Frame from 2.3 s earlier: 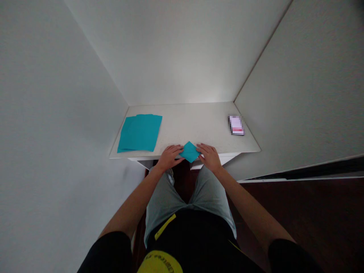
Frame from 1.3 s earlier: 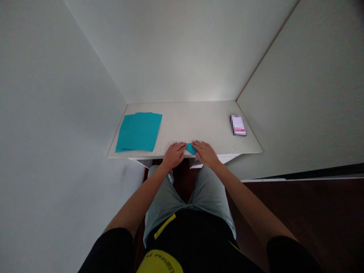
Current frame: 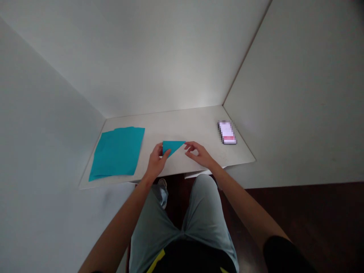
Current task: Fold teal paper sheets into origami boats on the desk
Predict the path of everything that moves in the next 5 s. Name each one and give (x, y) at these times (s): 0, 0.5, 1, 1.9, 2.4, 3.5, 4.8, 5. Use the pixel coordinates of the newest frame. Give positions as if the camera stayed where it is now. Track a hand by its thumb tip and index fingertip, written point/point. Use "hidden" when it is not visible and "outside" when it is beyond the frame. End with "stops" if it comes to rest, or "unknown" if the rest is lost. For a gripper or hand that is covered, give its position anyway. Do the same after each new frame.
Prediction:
teal origami paper boat: (171, 147) (174, 124) (172, 124) (173, 125) (175, 128) (174, 124) (173, 118) (176, 119)
left hand: (170, 149)/(167, 144) (170, 120)/(168, 120) (169, 121)/(168, 121) (170, 122)/(168, 122) (172, 124)/(170, 124) (168, 122)/(172, 120) (157, 117)/(159, 121) (166, 119)/(164, 119)
right hand: (185, 153)/(184, 144) (175, 127)/(173, 118) (173, 128)/(172, 118) (174, 127)/(172, 117) (174, 128)/(172, 118) (179, 119)/(178, 119) (187, 112)/(190, 114) (187, 112)/(190, 115)

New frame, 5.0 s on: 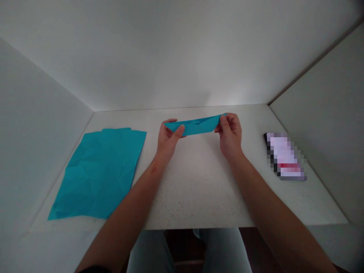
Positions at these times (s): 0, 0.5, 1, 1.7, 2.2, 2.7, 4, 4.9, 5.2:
teal origami paper boat: (197, 126) (200, 131) (200, 127) (213, 121) (230, 117) stops
teal paper sheet: (100, 172) (100, 172) (100, 172) (100, 172) (100, 172) (100, 172) (182, 144) (172, 167) (184, 154)
left hand: (183, 126)/(177, 122) (195, 135)/(188, 134) (185, 125)/(187, 132) (166, 119)/(176, 118) (168, 120)/(176, 124) (144, 156)/(147, 148) (115, 152)/(113, 154) (117, 191)/(106, 182) (155, 165)/(167, 154)
right hand: (221, 116)/(221, 119) (197, 134)/(203, 140) (223, 115)/(212, 122) (243, 109)/(235, 117) (258, 114)/(274, 107) (215, 127)/(213, 126) (228, 118)/(211, 122) (192, 156)/(190, 153) (198, 135)/(193, 135)

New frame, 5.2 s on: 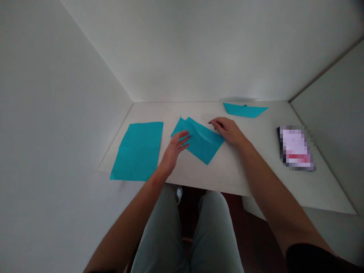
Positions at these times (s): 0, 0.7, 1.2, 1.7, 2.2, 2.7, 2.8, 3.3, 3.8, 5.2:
left hand: (179, 135)/(186, 133) (199, 150)/(210, 143) (199, 145)/(198, 121) (199, 128)/(197, 118) (202, 132)/(198, 120) (199, 128)/(203, 125) (201, 130)/(203, 126) (204, 135)/(202, 126) (205, 136)/(196, 122) (196, 127)/(196, 122)
right hand: (212, 122)/(208, 124) (210, 124)/(207, 123) (204, 137)/(203, 122) (206, 133)/(210, 116) (210, 129)/(218, 117) (204, 134)/(200, 132) (204, 136)/(200, 131) (220, 145)/(219, 143) (204, 129)/(205, 124) (206, 129)/(205, 121)

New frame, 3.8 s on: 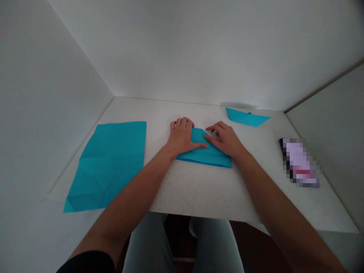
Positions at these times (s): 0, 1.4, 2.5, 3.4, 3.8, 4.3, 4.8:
teal paper sheet: (202, 150) (203, 147) (205, 147) (204, 147) (203, 150) (206, 147) (212, 137)
left hand: (206, 145)/(195, 127) (195, 133)/(194, 127) (197, 143)/(197, 143) (189, 150)/(188, 138) (193, 152)/(192, 131) (197, 148)/(196, 135) (191, 143)/(197, 143)
right hand: (204, 136)/(205, 130) (206, 137)/(204, 127) (214, 139)/(207, 136) (218, 146)/(221, 139) (215, 149)/(216, 141) (215, 150)/(216, 144) (230, 131)/(222, 133)

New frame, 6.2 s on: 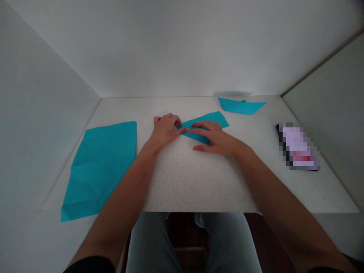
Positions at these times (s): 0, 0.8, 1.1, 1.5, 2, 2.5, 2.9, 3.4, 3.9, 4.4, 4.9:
teal paper sheet: (205, 124) (191, 131) (189, 129) (188, 127) (190, 123) (189, 123) (189, 128) (189, 127) (194, 132) (195, 133) (196, 134)
left hand: (185, 128)/(180, 127) (171, 116)/(166, 122) (177, 117)/(169, 119) (188, 128)/(178, 113) (196, 149)/(196, 142) (198, 147)/(196, 142) (151, 113)/(157, 112) (169, 118)/(169, 115) (176, 126)/(174, 116) (178, 130)/(178, 118) (178, 130)/(178, 118)
right hand: (194, 147)/(187, 131) (200, 133)/(197, 125) (199, 137)/(196, 126) (199, 153)/(197, 142) (205, 147)/(199, 142) (201, 140)/(202, 138) (206, 133)/(207, 122) (207, 134)/(205, 124) (213, 130)/(211, 120) (210, 130)/(207, 120) (210, 132)/(206, 119)

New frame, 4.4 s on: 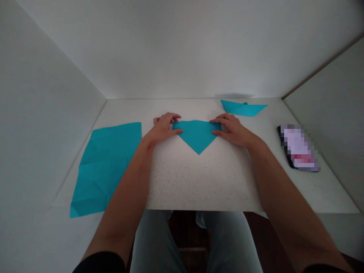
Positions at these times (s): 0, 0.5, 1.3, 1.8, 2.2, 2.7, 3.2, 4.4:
teal paper sheet: (198, 134) (199, 135) (199, 140) (198, 142) (199, 140) (202, 127) (202, 128) (200, 137)
left hand: (181, 131)/(180, 119) (181, 131)/(181, 119) (182, 135)/(183, 133) (183, 137)/(179, 131) (184, 134)/(180, 129) (182, 131)/(185, 130) (179, 128)/(180, 120) (196, 159)/(204, 131)
right hand: (213, 132)/(209, 122) (212, 133)/(208, 120) (214, 136)/(211, 135) (212, 141)/(211, 132) (212, 140)/(215, 133) (220, 133)/(220, 130) (211, 134)/(211, 133) (209, 128)/(214, 120)

